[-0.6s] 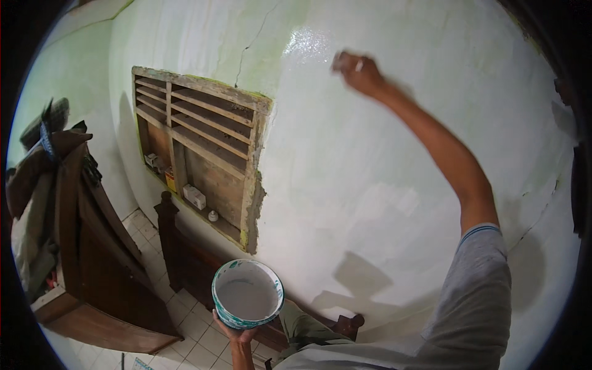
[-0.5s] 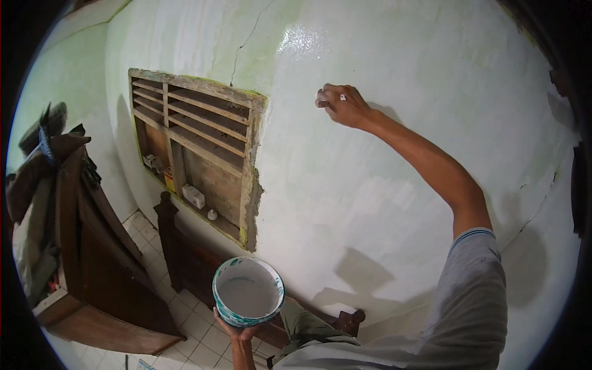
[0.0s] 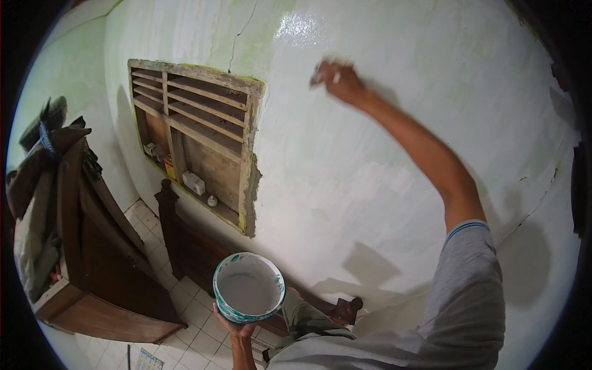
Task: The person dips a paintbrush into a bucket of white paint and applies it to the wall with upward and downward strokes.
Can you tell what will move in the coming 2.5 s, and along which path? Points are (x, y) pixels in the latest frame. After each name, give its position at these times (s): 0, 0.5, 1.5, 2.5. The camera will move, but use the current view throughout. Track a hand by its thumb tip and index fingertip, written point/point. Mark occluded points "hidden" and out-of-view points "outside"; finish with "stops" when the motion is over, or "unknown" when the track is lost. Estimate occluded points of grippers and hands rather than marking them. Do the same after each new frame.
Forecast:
white and teal paint bucket: (246, 284) (246, 294) (243, 309) hidden
wide paintbrush: (324, 72) (354, 29) (314, 183) (335, 291)
right hand: (326, 72)/(319, 75) (345, 30)/(339, 28) (308, 191)/(304, 189) (357, 289)/(353, 285)

